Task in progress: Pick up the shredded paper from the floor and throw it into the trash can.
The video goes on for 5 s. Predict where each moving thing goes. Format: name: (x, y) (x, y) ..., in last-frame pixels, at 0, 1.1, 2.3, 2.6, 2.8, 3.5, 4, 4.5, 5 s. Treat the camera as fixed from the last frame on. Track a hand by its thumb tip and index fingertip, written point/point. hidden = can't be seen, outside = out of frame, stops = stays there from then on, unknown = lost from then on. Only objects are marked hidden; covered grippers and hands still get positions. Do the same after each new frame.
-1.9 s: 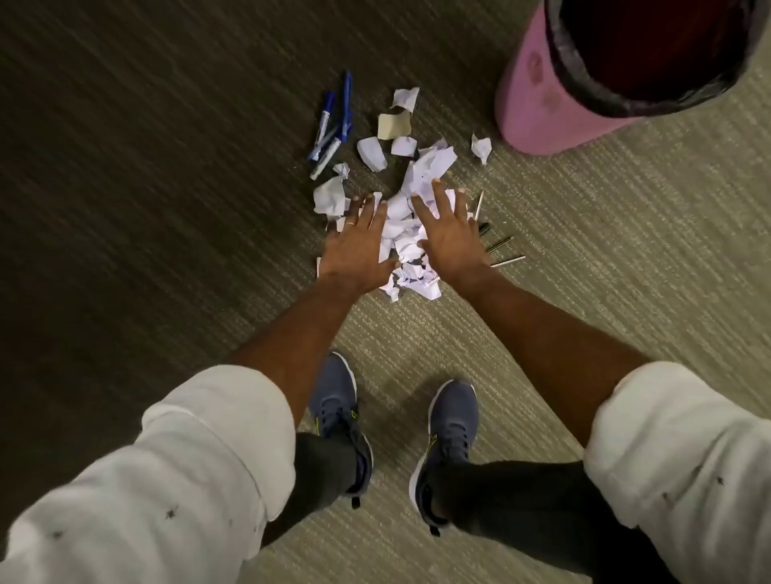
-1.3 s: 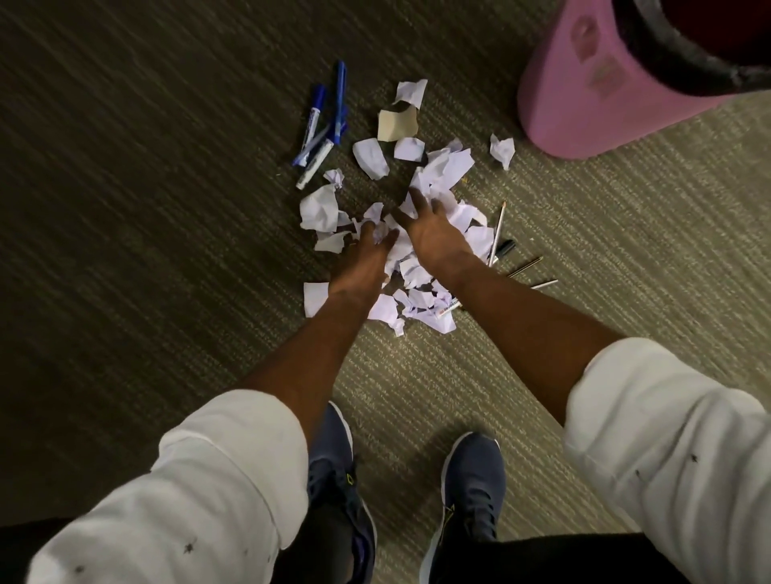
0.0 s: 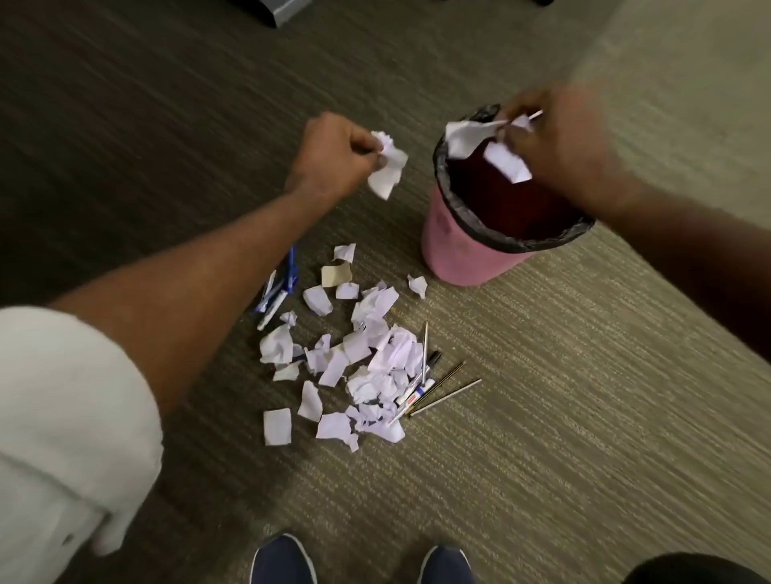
crumpled white paper scraps: (277, 346) (277, 346) (296, 361) (292, 353) (294, 341) (357, 237) (496, 162) hidden hidden
bunch of white paper scraps: (342, 356) (342, 356) (325, 367) (327, 361) (330, 343) (421, 221) (557, 172) hidden hidden
left hand: (384, 160)/(376, 140) (399, 188)/(394, 162) (296, 355)/(306, 339) (295, 362)/(296, 350) (299, 344)/(294, 327) (367, 219)/(366, 213) (496, 165)/(505, 141) (529, 170)/(536, 126) (372, 230)/(365, 201)
right hand: (510, 131)/(498, 125) (445, 184)/(437, 185) (341, 364)/(319, 345) (331, 352)/(327, 347) (335, 339)/(331, 335) (427, 194)/(421, 182) (554, 154)/(553, 139) (557, 173)/(551, 154) (387, 247)/(377, 226)

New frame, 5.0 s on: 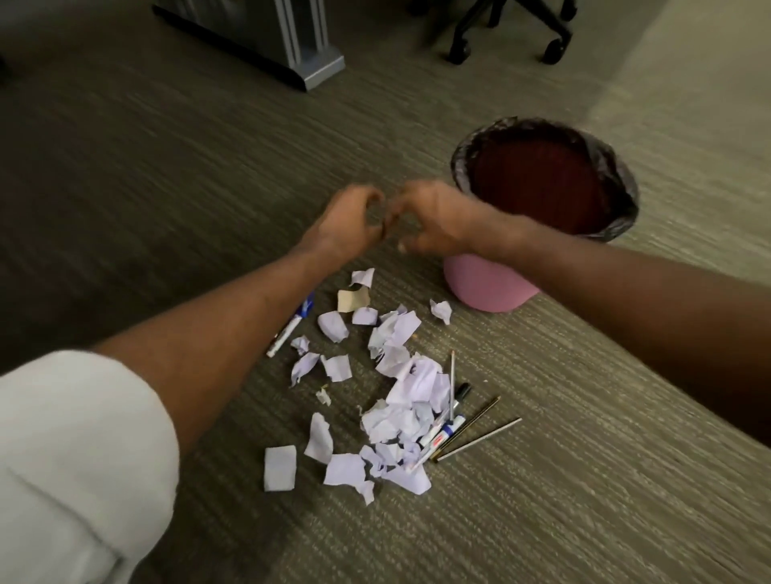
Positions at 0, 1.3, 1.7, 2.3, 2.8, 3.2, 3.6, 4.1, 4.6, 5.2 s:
long white paper scrap: (318, 438) (324, 434) (332, 409) (364, 281) (486, 148) (509, 211) hidden hidden hidden hidden
crumpled white paper scraps: (387, 421) (374, 421) (371, 374) (410, 261) (529, 127) (560, 155) hidden hidden hidden hidden
bunch of white paper scraps: (333, 326) (333, 326) (333, 326) (333, 326) (333, 326) (333, 326) (333, 326) (333, 326) (333, 326) (358, 341)
left hand: (386, 235)/(379, 207) (317, 414)/(332, 410) (324, 396)/(327, 391) (360, 288)/(365, 279) (476, 134)/(472, 123) (533, 142)/(526, 120) (500, 151)/(496, 122) (356, 314)/(350, 298) (352, 356)/(353, 329) (358, 348)/(362, 339)
right hand: (402, 246)/(390, 226) (368, 424)/(360, 415) (373, 379)/(364, 359) (409, 268)/(400, 252) (521, 139)/(517, 103) (561, 156)/(558, 123) (535, 158)/(531, 133) (399, 306)/(387, 288) (411, 333)/(377, 310) (394, 334)/(387, 327)

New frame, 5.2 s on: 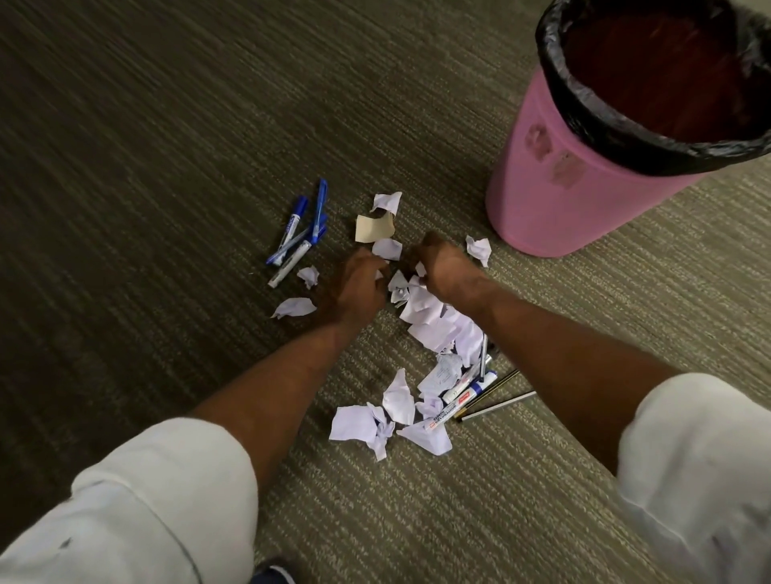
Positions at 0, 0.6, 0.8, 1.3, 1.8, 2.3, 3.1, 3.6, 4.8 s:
bunch of white paper scraps: (379, 277) (402, 294) (394, 285) (401, 186) outside outside hidden hidden hidden
crumpled white paper scraps: (418, 272) (440, 249) (443, 234) (458, 144) outside outside hidden hidden hidden
tan and white paper scraps: (375, 228) (375, 228) (375, 228) (375, 228) (375, 228) (375, 228) (375, 228) (375, 228) (390, 261)
small crumpled white paper scraps: (478, 249) (478, 249) (478, 249) (478, 249) (478, 249) (478, 249) (478, 249) (477, 248) (391, 224)
left hand: (379, 285)/(385, 275) (398, 292)/(395, 270) (380, 278)/(381, 262) (402, 173)/(402, 150) outside outside (493, 92)/(491, 22) (423, 275)/(426, 247) (369, 276)/(383, 272)
right hand: (423, 273)/(414, 264) (441, 258)/(435, 238) (447, 245)/(436, 224) (457, 162)/(448, 138) outside (726, 37)/outside (598, 46)/(578, 43) (484, 249)/(484, 236) (388, 225)/(373, 199)

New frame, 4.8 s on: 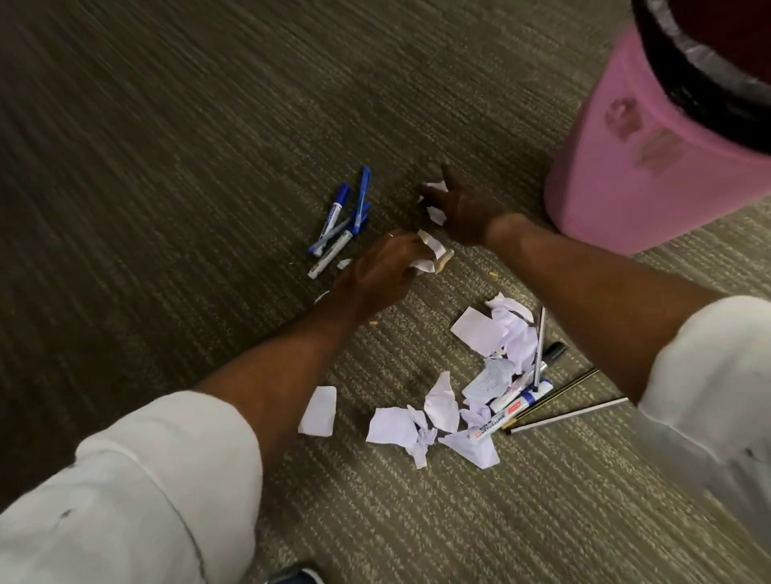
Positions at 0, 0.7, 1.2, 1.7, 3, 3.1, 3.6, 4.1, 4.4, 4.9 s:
tan and white paper scraps: (435, 254) (452, 267) (433, 252) (471, 181) (737, 60) hidden hidden hidden hidden hidden
small crumpled white paper scraps: (436, 214) (471, 222) (473, 224) (504, 175) outside hidden hidden hidden hidden hidden
left hand: (413, 269)/(428, 265) (449, 259)/(449, 254) (436, 255)/(431, 255) (485, 188)/(476, 181) outside outside outside (393, 155)/(379, 123) (344, 299)/(339, 287) (335, 306)/(333, 309)
right hand: (434, 214)/(420, 186) (476, 233)/(471, 211) (487, 231)/(478, 217) (516, 179)/(508, 176) outside outside outside (447, 180)/(447, 153) (381, 286)/(362, 262) (360, 277)/(355, 270)

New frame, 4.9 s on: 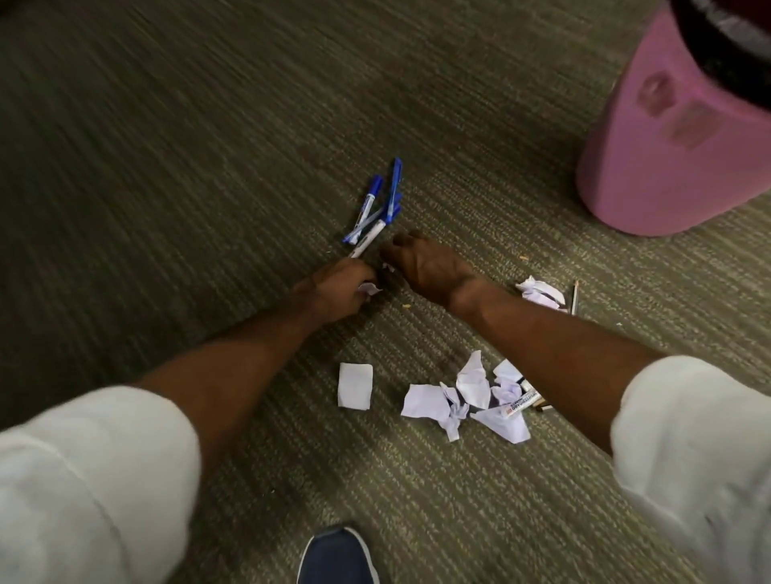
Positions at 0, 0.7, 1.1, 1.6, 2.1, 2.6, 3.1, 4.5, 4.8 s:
flat white paper scraps: (354, 385) (348, 402) (395, 386) (424, 404) (442, 253) outside hidden hidden hidden
flat white paper scraps: (508, 312) (508, 312) (508, 312) (500, 313) (592, 193) outside outside hidden hidden
crumpled white paper scraps: (473, 382) (473, 382) (473, 382) (473, 382) (473, 382) (473, 382) (473, 382) (480, 377) (478, 358)
crumpled white paper scraps: (541, 294) (541, 294) (541, 294) (541, 294) (541, 294) (541, 294) (541, 294) (535, 323) (531, 335)
left hand: (371, 290)/(368, 293) (357, 401)/(373, 394) (409, 416)/(420, 375) (430, 407)/(435, 389) (443, 267)/(420, 240) outside outside (469, 380)/(492, 366) (470, 347)/(477, 341)
right hand: (394, 262)/(389, 257) (417, 319)/(396, 309) (472, 265)/(473, 267) (510, 315)/(488, 290) (556, 191)/(544, 169) outside outside (540, 336)/(512, 305) (539, 322)/(529, 310)

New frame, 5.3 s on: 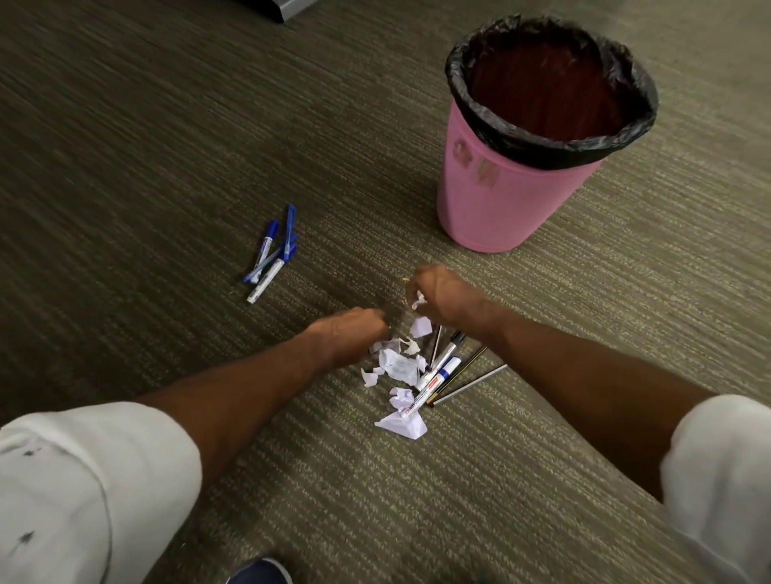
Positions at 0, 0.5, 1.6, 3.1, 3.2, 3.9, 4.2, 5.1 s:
crumpled white paper scraps: (381, 347) (379, 243) (530, 100) hidden hidden hidden hidden hidden
crumpled white paper scraps: (419, 315) (417, 208) (555, 132) hidden hidden hidden hidden hidden
small white paper wad: (401, 399) (401, 399) (401, 399) (401, 399) (401, 399) (405, 386) (370, 307) (527, 8)
creased white paper scrap: (401, 366) (401, 366) (401, 366) (396, 359) (396, 342) (407, 303) (393, 262) (589, 29)
left hand: (373, 345)/(386, 338) (372, 256)/(375, 245) (540, 51)/outside (387, 383)/(388, 346) (377, 363)/(379, 334) (403, 398)/(414, 382) (373, 320)/(381, 304) (529, 33)/outside
right hand: (420, 310)/(411, 303) (416, 201)/(410, 190) (576, 73)/(582, 49) (404, 370)/(400, 348) (402, 354)/(402, 341) (412, 316)/(414, 302) (398, 279)/(402, 263) (586, 63)/(608, 38)

